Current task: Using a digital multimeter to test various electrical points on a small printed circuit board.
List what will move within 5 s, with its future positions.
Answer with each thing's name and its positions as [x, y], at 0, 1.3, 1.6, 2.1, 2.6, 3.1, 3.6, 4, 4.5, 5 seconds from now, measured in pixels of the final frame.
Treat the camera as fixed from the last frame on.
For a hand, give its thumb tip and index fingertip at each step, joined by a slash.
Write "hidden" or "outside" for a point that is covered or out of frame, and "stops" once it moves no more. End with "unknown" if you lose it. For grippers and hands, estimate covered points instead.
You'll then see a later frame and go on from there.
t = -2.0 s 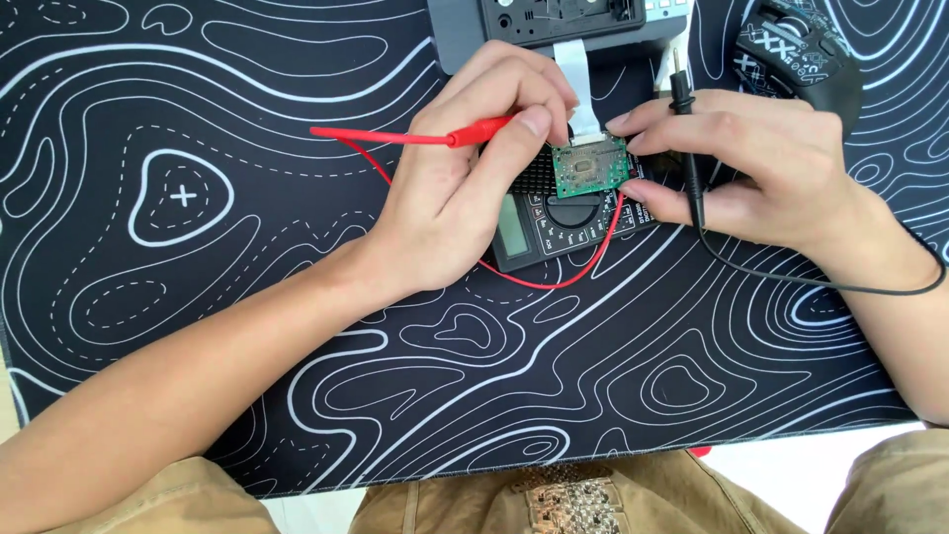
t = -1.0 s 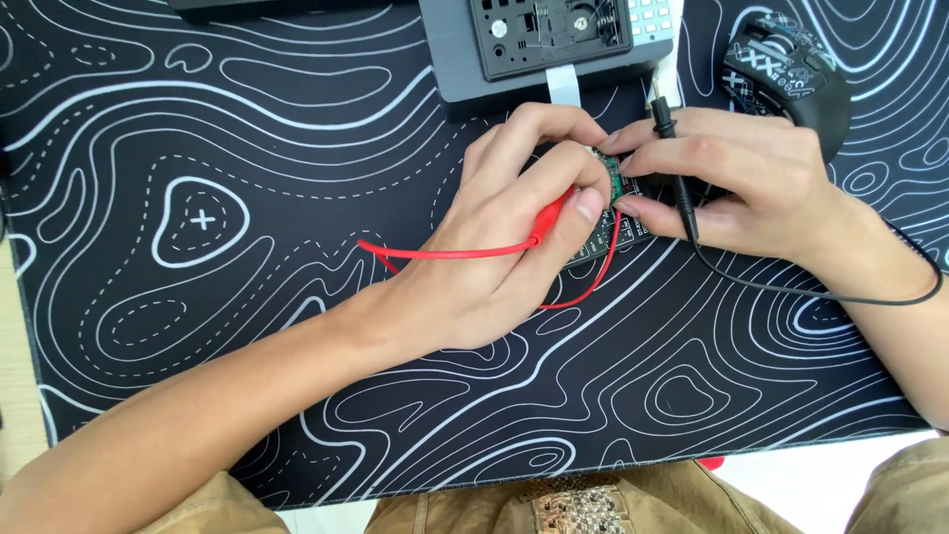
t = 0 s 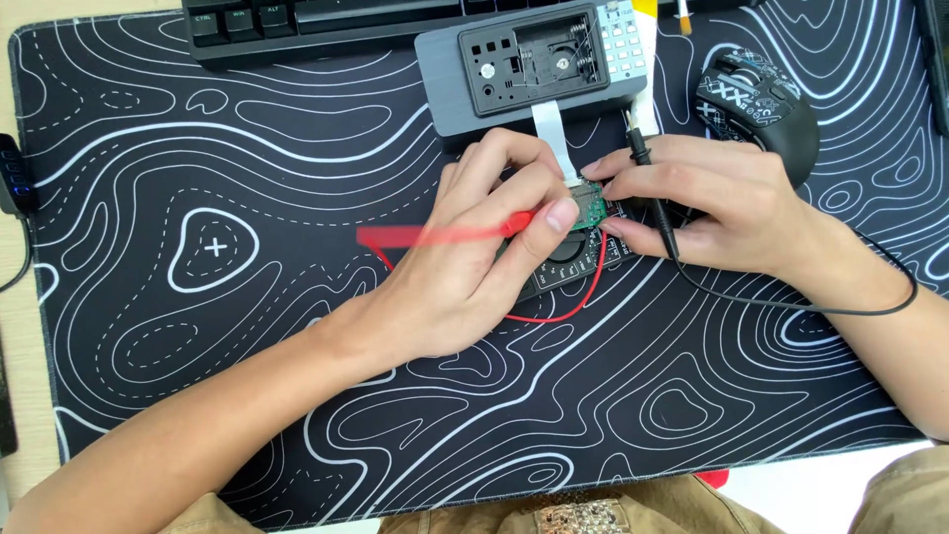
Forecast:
red multimeter probe: [522, 221] [502, 218] [501, 224] [502, 220] [499, 221] [501, 220] [501, 221] [498, 217] [504, 224] [503, 223]
black multimeter probe: [651, 187] [651, 189] [678, 163] [701, 198] stops
left hand: [559, 208]/[558, 237] [555, 219]/[560, 205] [556, 223]/[563, 210] [553, 222]/[564, 210] [550, 222]/[565, 209] stops
right hand: [603, 227]/[612, 198] [603, 227]/[612, 198] [632, 220]/[621, 172] [638, 202]/[626, 180] [635, 207]/[628, 188] stops

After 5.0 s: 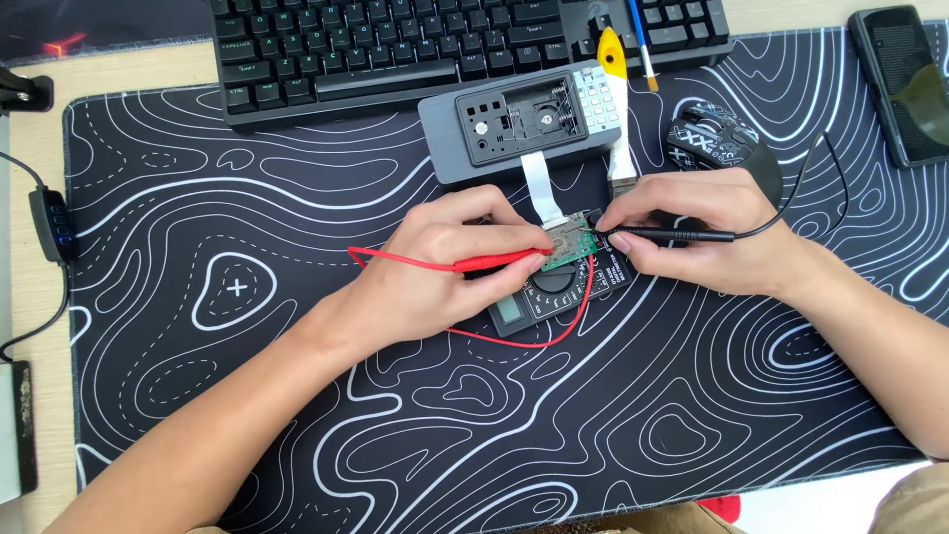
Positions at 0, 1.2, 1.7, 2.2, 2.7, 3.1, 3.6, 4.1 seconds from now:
red multimeter probe: [495, 260] [497, 258] [500, 261] [498, 260] [498, 263] [497, 271] [494, 275] [496, 279]
left hand: [540, 259]/[556, 245] [539, 261]/[556, 243] [543, 263]/[556, 245] [544, 263]/[555, 250] [541, 265]/[557, 251] [541, 270]/[561, 251] [539, 279]/[562, 258] [547, 271]/[564, 249]

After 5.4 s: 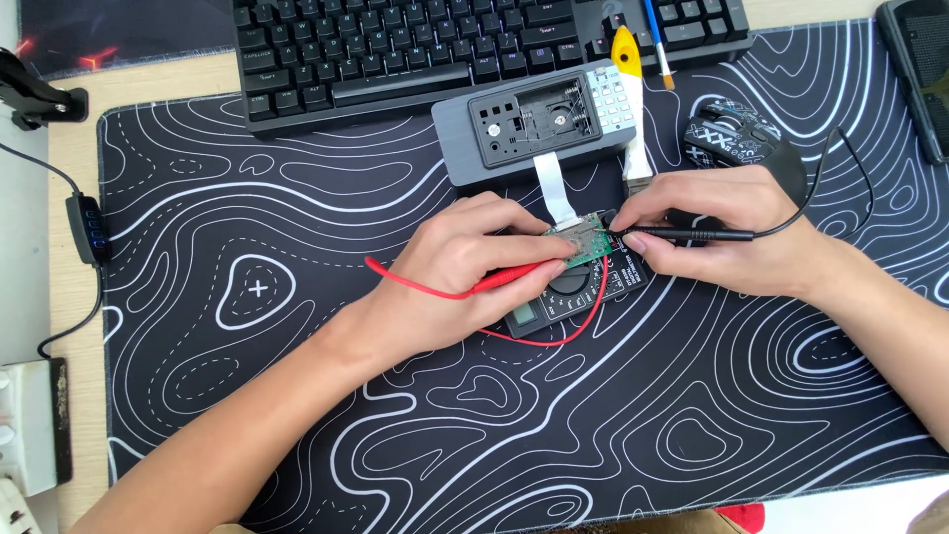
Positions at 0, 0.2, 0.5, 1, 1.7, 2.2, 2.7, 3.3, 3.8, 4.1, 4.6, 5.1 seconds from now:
right hand: [628, 249]/[616, 225] [628, 248]/[617, 224] [628, 249]/[616, 225] [629, 248]/[616, 226] [628, 249]/[616, 226] [628, 249]/[615, 226] [619, 224]/[608, 214] [623, 225]/[612, 216] stops

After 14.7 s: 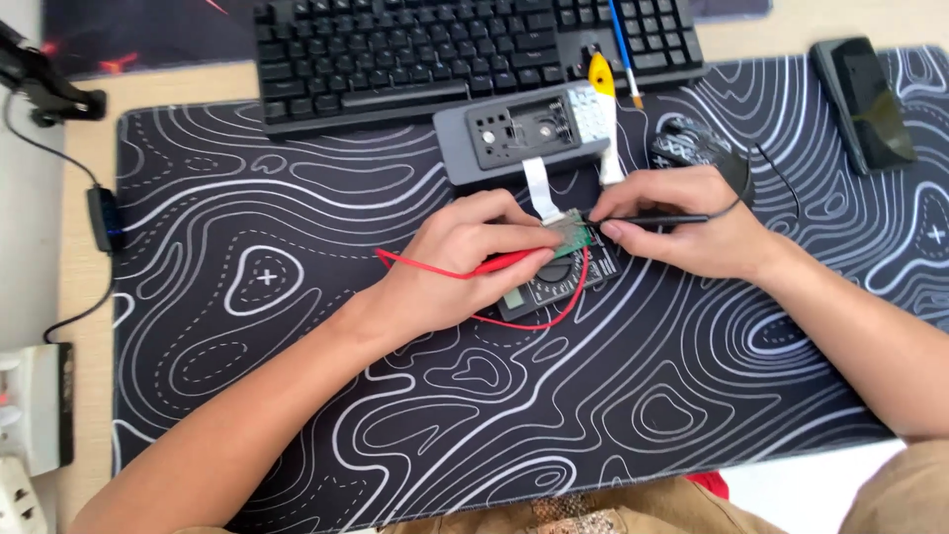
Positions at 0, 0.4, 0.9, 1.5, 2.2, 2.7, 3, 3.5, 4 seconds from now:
red multimeter probe: [507, 261] [506, 261] [504, 263] [506, 267] [508, 268] [517, 271] [516, 273] [506, 279] [497, 287]
black multimeter probe: [652, 220] [650, 216] [648, 212] [648, 213] [653, 212] [660, 217] [657, 224] [667, 236] [667, 242]
small green circuit board: [565, 233] [569, 234] [568, 234] [570, 236] [578, 238] [585, 243] [581, 243] [570, 237] [559, 235]
right hand: [604, 233]/[593, 214] [604, 230]/[591, 215] [601, 228]/[590, 216] [600, 228]/[590, 217] [604, 231]/[591, 217] [612, 234]/[599, 224] [609, 237]/[600, 230] [610, 247]/[595, 232] [625, 255]/[607, 237]

